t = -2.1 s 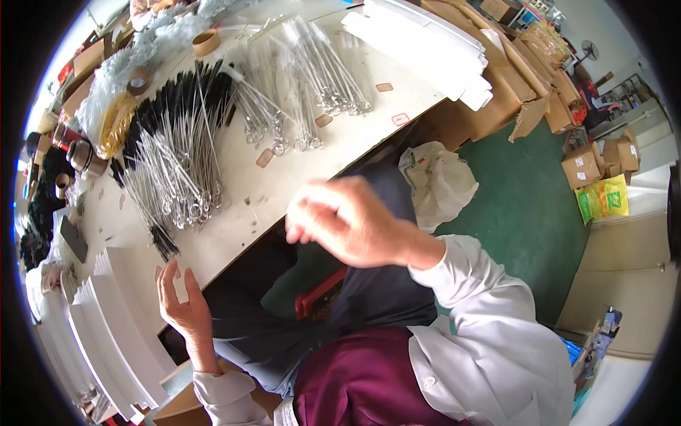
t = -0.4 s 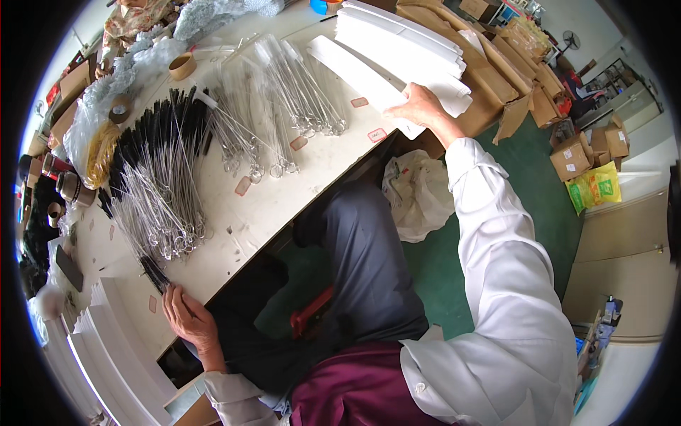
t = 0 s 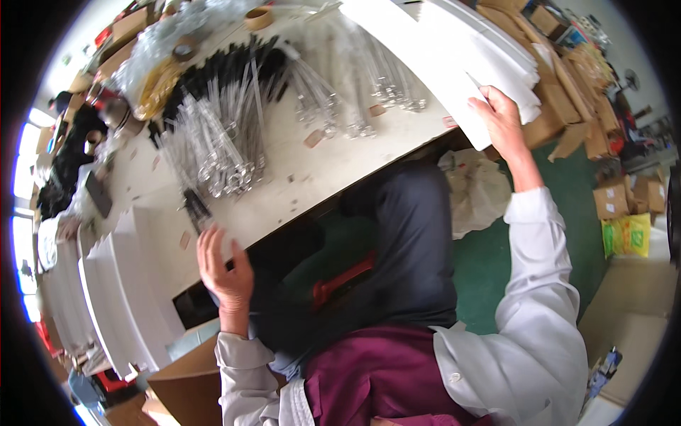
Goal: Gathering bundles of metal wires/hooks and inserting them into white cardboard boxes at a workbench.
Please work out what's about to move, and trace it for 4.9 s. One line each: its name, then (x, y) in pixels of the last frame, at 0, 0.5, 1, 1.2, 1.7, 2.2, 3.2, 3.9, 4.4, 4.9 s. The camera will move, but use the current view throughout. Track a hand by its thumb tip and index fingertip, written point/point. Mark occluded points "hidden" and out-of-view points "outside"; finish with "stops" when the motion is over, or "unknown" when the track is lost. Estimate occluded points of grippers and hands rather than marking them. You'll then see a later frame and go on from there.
long white cardboard box: (426, 64) (281, 256) (258, 267) (257, 269) (255, 275) (256, 274) (279, 253) (260, 231) (260, 210) (274, 213)
left hand: (231, 242)/(222, 229) (323, 263)/(312, 214) (295, 256)/(276, 221) (296, 257)/(278, 223) (295, 263)/(279, 229) (295, 262)/(280, 231) (287, 267)/(266, 232) (272, 247)/(247, 213) (275, 216)/(250, 194) (289, 229)/(257, 199)
right hand: (468, 102)/(467, 101) (342, 234)/(341, 222) (334, 230)/(333, 206) (326, 241)/(326, 211) (321, 245)/(323, 228) (322, 236)/(321, 234) (333, 240)/(313, 207) (308, 222)/(287, 191) (302, 198)/(280, 178) (300, 227)/(273, 193)

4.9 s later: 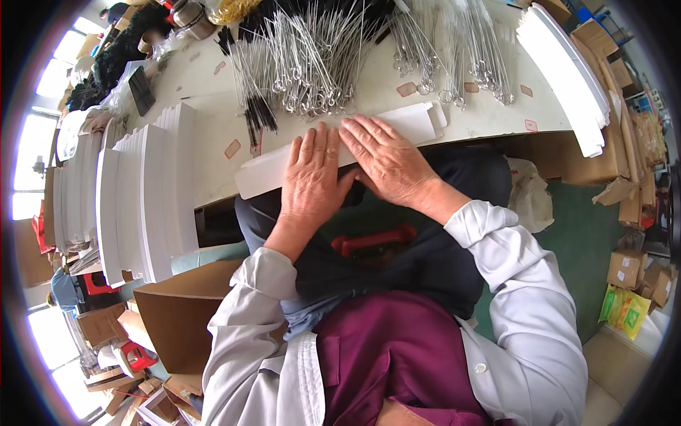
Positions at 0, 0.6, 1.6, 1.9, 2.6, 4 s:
long white cardboard box: (340, 149) (343, 155) (327, 232) (329, 247) (343, 241) (351, 236)
left hand: (349, 171)/(327, 129) (272, 191)/(262, 160) (347, 237)/(328, 198) (362, 240)/(343, 190) (370, 235)/(350, 209) (367, 237)/(348, 213)
right hand: (361, 172)/(347, 129) (421, 149)/(416, 115) (366, 212)/(368, 186) (363, 219)/(362, 222) (361, 222)/(361, 205) (360, 223)/(360, 221)

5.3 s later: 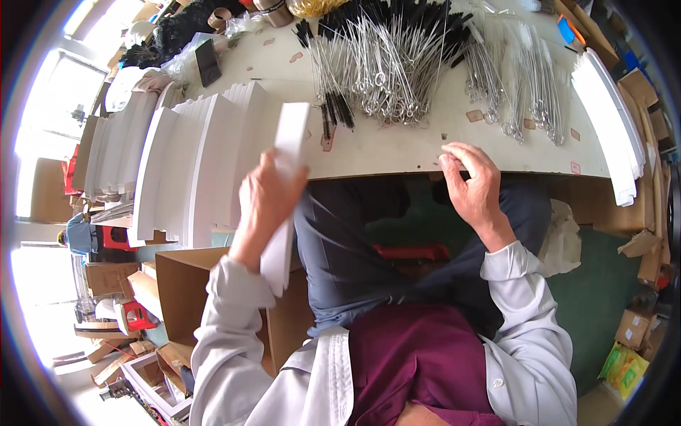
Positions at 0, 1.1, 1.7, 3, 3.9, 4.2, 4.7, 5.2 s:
long white cardboard box: (282, 197) (275, 151) stops
bunch of black-tipped wire brushes: (333, 85) (325, 95) (303, 76) (369, 95) (472, 174) (461, 191) (465, 209) (483, 203)
left hand: (308, 170)/(280, 153) (323, 76)/(317, 84) (308, 72)/(308, 77) (378, 78)/(383, 99) (425, 196)/(421, 190) (415, 164)/(426, 145) (409, 166)/(410, 154) (405, 151)/(408, 150)
right hand: (445, 158)/(447, 151) (445, 150)/(446, 149) (445, 151)/(445, 148) (393, 175)/(389, 158) (447, 159)/(430, 161) (438, 180)/(419, 187) (443, 197)/(422, 207) (464, 200)/(451, 202)

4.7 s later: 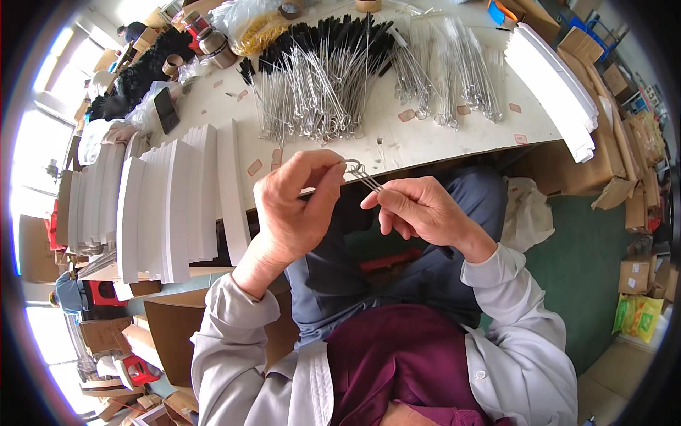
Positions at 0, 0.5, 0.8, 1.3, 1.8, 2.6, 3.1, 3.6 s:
bunch of black-tipped wire brushes: (388, 197) (409, 192) (426, 196) (493, 163) (504, 134) (491, 117) (492, 115) (484, 112)
bunch of white-tipped wire brushes: hidden hidden hidden hidden hidden hidden (413, 75) (428, 64)
left hand: (339, 173)/(338, 162) (334, 160)/(337, 159) (373, 185)/(379, 174) (408, 149)/(409, 144) (431, 136)/(433, 135) (432, 133)/(431, 125) (421, 133)/(413, 130) (432, 113)/(425, 108)
right hand: (380, 194)/(366, 208) (404, 194)/(396, 199) (422, 195)/(418, 197) (488, 164)/(488, 168) (501, 135)/(502, 145) (490, 116)/(492, 124) (490, 115)/(492, 124) (473, 111)/(481, 117)

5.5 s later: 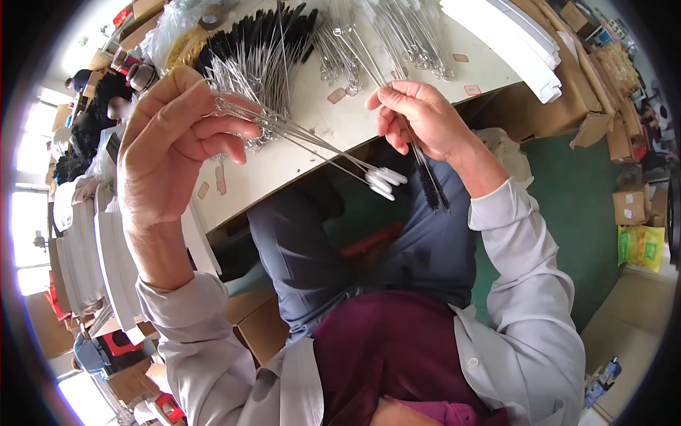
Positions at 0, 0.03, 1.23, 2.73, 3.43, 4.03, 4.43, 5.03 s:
long white cardboard box: (198, 240) (198, 240) (198, 240) (199, 217) (217, 196) (244, 182) (225, 185) (206, 204)
bunch of black-tipped wire brushes: (396, 117) (397, 121) (407, 144) (361, 166) (361, 194) (344, 220) (351, 216) (346, 234)
bunch of white-tipped wire brushes: (303, 141) (302, 145) (231, 120) (343, 164) (343, 193) (325, 223) (333, 217) (333, 235)
left hand: (192, 87)/(203, 106) (187, 92)/(198, 110) (135, 138)/(150, 134) (207, 222)/(190, 235) (181, 211)/(214, 179) (216, 191)/(245, 162) (222, 197)/(233, 168) (195, 196)/(206, 174)
right hand: (383, 88)/(372, 109) (384, 92)/(374, 114) (394, 120)/(382, 142) (349, 165)/(354, 166) (351, 197)/(354, 194) (334, 226)/(340, 220) (341, 220)/(348, 215) (338, 232)/(346, 247)

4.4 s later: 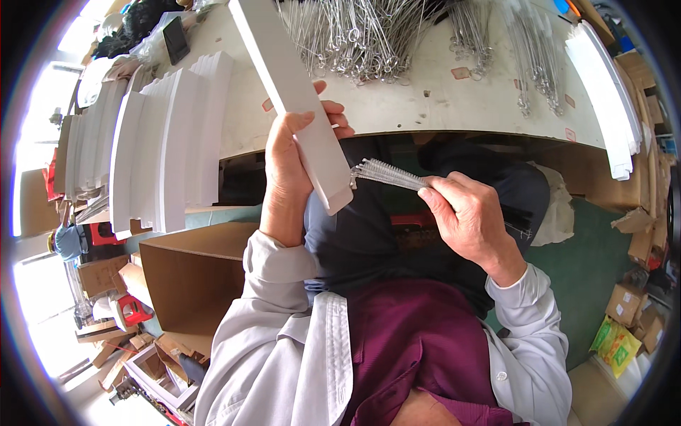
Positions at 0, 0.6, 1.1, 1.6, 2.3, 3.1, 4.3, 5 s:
long white cardboard box: (295, 101) (265, 113) (277, 121) (276, 125) (268, 138) (259, 142) (290, 147) (283, 150)
bunch of black-tipped wire brushes: (436, 192) (421, 207) (418, 209) (417, 203) (415, 209) (415, 209) (396, 194) (397, 192)
bunch of white-tipped wire brushes: (417, 184) (406, 202) (405, 205) (405, 200) (403, 205) (403, 206) (388, 193) (384, 187)
left hand: (303, 110)/(321, 85) (271, 96)/(289, 78) (276, 104)/(300, 88) (280, 111)/(307, 99) (271, 125)/(298, 109) (262, 130)/(291, 110) (289, 130)/(318, 125) (280, 132)/(313, 129)
right hand: (425, 191)/(432, 189) (416, 201)/(411, 219) (414, 203)/(415, 219) (414, 197)/(422, 217) (411, 204)/(409, 223) (411, 204)/(407, 224) (394, 199)/(400, 203) (418, 222)/(419, 200)

